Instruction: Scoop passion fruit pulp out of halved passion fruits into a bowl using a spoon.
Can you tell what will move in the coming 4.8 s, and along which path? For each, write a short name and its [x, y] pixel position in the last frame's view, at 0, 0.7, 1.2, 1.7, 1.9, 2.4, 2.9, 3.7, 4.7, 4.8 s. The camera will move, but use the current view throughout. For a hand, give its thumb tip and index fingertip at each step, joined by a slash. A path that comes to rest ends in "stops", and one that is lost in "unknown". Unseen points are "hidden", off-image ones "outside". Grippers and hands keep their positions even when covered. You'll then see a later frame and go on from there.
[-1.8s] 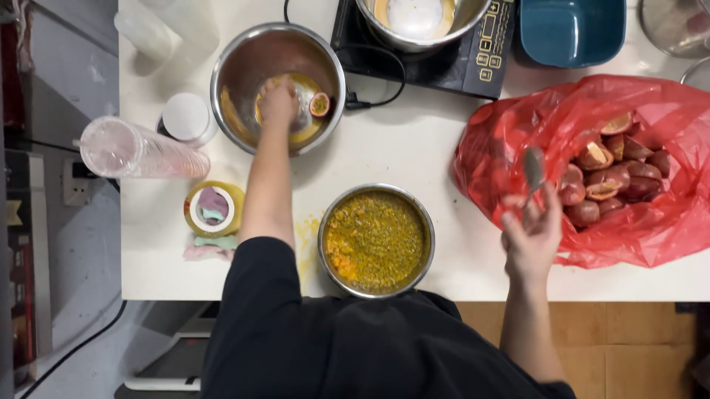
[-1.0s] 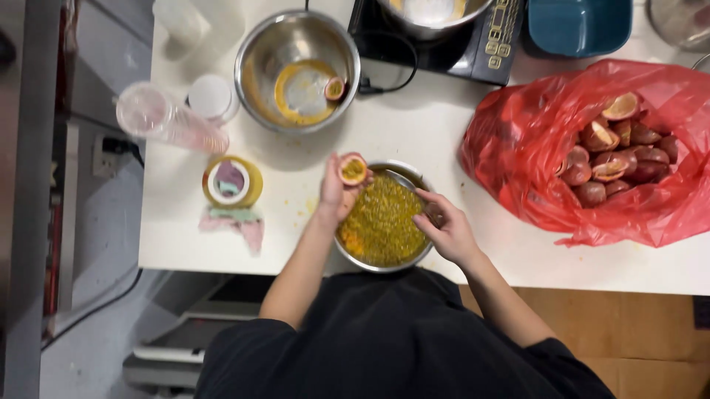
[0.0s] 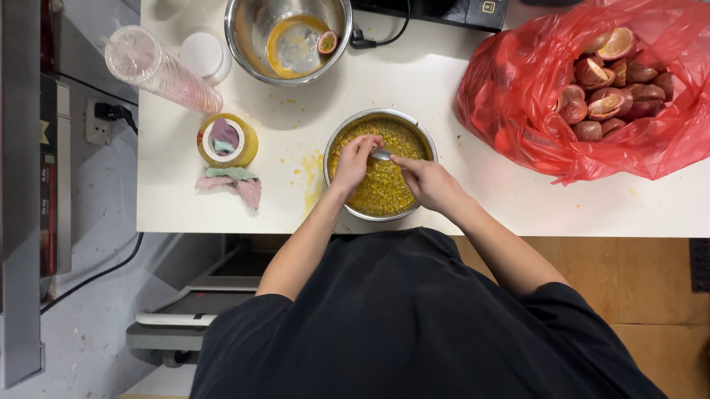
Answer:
metal spoon: [392, 158] [383, 163] [371, 180] [360, 180] [351, 178] [351, 181] stops
passion fruit half: [371, 149] [365, 143] [328, 161] [326, 163] [328, 163] [326, 162] [326, 166] [324, 164] [333, 162] [333, 163]
left hand: [369, 139]/[381, 141] [367, 137]/[377, 138] [328, 155]/[334, 150] [322, 154]/[328, 149] [325, 155]/[330, 150] [321, 154]/[325, 148] [317, 156]/[322, 148] [323, 155]/[326, 149] [331, 155]/[337, 151] [330, 154]/[335, 150]
right hand: [404, 172]/[393, 156] [394, 177]/[384, 163] [386, 197]/[370, 179] [372, 197]/[359, 179] [363, 196]/[349, 178] [365, 202]/[350, 182] stops

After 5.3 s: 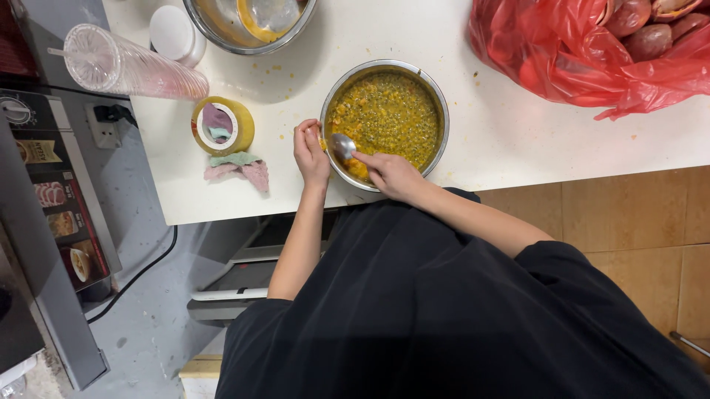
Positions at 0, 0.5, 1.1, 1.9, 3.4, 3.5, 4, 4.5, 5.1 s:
metal spoon: [354, 153] [354, 157] [354, 157] [355, 156] [349, 149] [353, 151] [349, 157] [356, 145] [419, 77]
passion fruit half: [319, 139] [319, 139] [325, 135] [323, 137] [323, 135] [322, 135] [323, 134] [320, 135] [411, 114]
left hand: [309, 130]/[317, 122] [310, 130]/[316, 122] [325, 128]/[330, 121] [314, 130]/[323, 123] [314, 129]/[322, 121] [314, 129]/[321, 120] [314, 128]/[322, 120] [312, 128]/[320, 121] [345, 129]/[353, 110]
right hand: [371, 171]/[352, 153] [371, 174]/[352, 158] [373, 176]/[353, 158] [374, 173]/[353, 155] [365, 169]/[347, 148] [368, 169]/[350, 150] [366, 177]/[349, 158] [369, 168]/[357, 142] [395, 131]/[437, 73]

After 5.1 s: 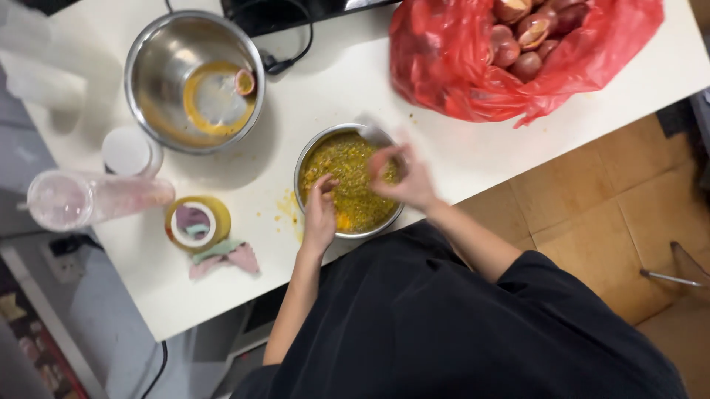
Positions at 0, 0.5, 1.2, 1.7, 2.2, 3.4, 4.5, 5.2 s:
metal spoon: [380, 137] outside [489, 79] [363, 161] [345, 186] [353, 192] [357, 203] [351, 188]
passion fruit half: [383, 167] outside outside outside outside hidden hidden hidden
passion fruit half: [244, 82] [244, 82] [233, 64] [327, 169] [333, 181] [337, 179] [322, 169] [336, 173]
left hand: [330, 195]/[330, 175] [248, 120]/[236, 111] [248, 61]/[232, 49] [311, 157]/[328, 158] [321, 170]/[332, 160] [334, 170]/[346, 170] [317, 160]/[329, 159] [330, 162]/[341, 160]
right hand: [374, 185]/[395, 131] [537, 26]/outside [466, 115]/[494, 86] [382, 182]/[372, 158] [365, 205]/[348, 187] [369, 210]/[355, 195] [375, 219]/[357, 207] [367, 205]/[351, 193]

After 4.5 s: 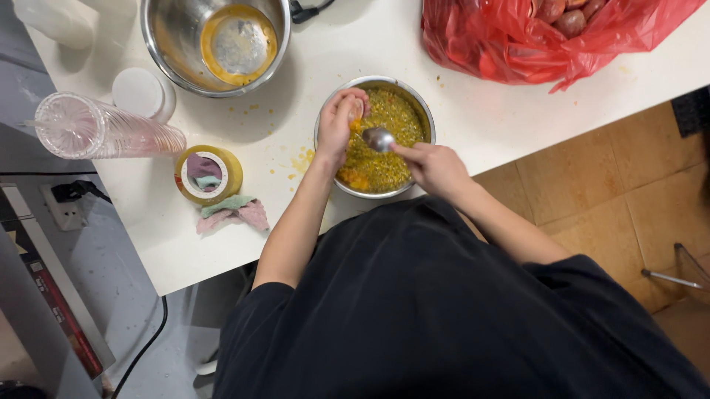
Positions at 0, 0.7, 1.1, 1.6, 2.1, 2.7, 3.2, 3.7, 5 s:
metal spoon: [390, 145] [388, 127] [385, 128] [395, 126] [381, 144] [364, 150] [350, 157] [352, 157] [355, 162]
passion fruit half: [355, 109] [369, 115] [363, 116] [354, 118] [353, 114] [334, 129] [318, 137] [317, 139] [323, 140]
left hand: [352, 96]/[364, 97] [366, 100]/[377, 99] [362, 105]/[372, 104] [343, 103]/[355, 96] [337, 96]/[353, 93] [340, 123]/[340, 116] [319, 131]/[319, 122] [317, 133]/[318, 125] [323, 135]/[323, 126]
right hand: [408, 164]/[390, 150] [402, 147]/[387, 132] [399, 148]/[385, 130] [408, 147]/[400, 129] [396, 165]/[389, 147] [380, 164]/[367, 149] [366, 173]/[350, 158] [365, 173]/[352, 160] [370, 177]/[353, 162]

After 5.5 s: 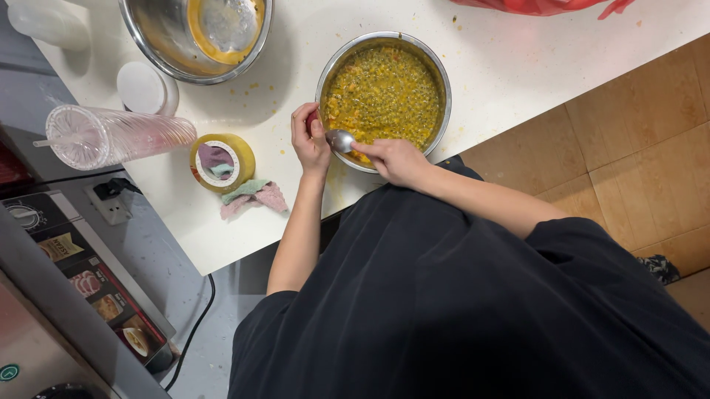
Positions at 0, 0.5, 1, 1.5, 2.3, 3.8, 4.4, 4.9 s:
metal spoon: [352, 144] [352, 141] [359, 143] [349, 144] [366, 132] [354, 140] stops
passion fruit half: [314, 122] [314, 123] [310, 125] [312, 122] [325, 127] [317, 134] stops
left hand: [317, 119]/[315, 106] [313, 119]/[314, 107] [310, 121]/[310, 109] [311, 121]/[312, 107] [339, 122]/[329, 108] [333, 141]/[318, 120] stops
right hand: [370, 158]/[351, 145] [371, 156]/[353, 143] [376, 154]/[358, 142] [368, 159]/[349, 146] [382, 148]/[364, 134] [372, 155]/[353, 142] stops

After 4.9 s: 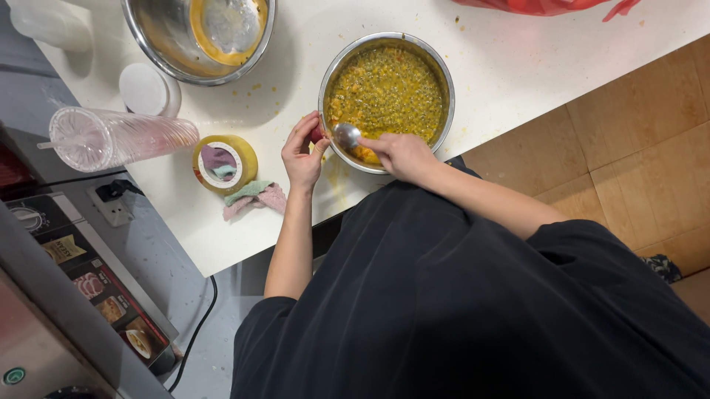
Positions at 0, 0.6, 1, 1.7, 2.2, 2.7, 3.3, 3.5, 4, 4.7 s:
metal spoon: [358, 140] [354, 144] [361, 140] [356, 142] [358, 140] [360, 139] [354, 140] [352, 139] [374, 129] [401, 122]
passion fruit half: [316, 134] [314, 133] [312, 130] [312, 131] [311, 131] [311, 132] [309, 130] [310, 131] [310, 136] [389, 89]
left hand: [331, 140]/[316, 119] [329, 138]/[314, 117] [327, 136]/[311, 115] [326, 135]/[312, 115] [325, 135]/[310, 115] [324, 135]/[310, 117] [321, 134]/[307, 116] [322, 134]/[307, 116] [330, 144]/[306, 122] [385, 86]/[369, 59]
right hand: [375, 153]/[357, 141] [376, 157]/[355, 144] [378, 154]/[359, 143] [377, 156]/[355, 143] [376, 155]/[357, 143] [374, 152]/[357, 140] [373, 155]/[354, 142] [370, 155]/[352, 142] [392, 144]/[376, 131] [415, 135]/[402, 120]

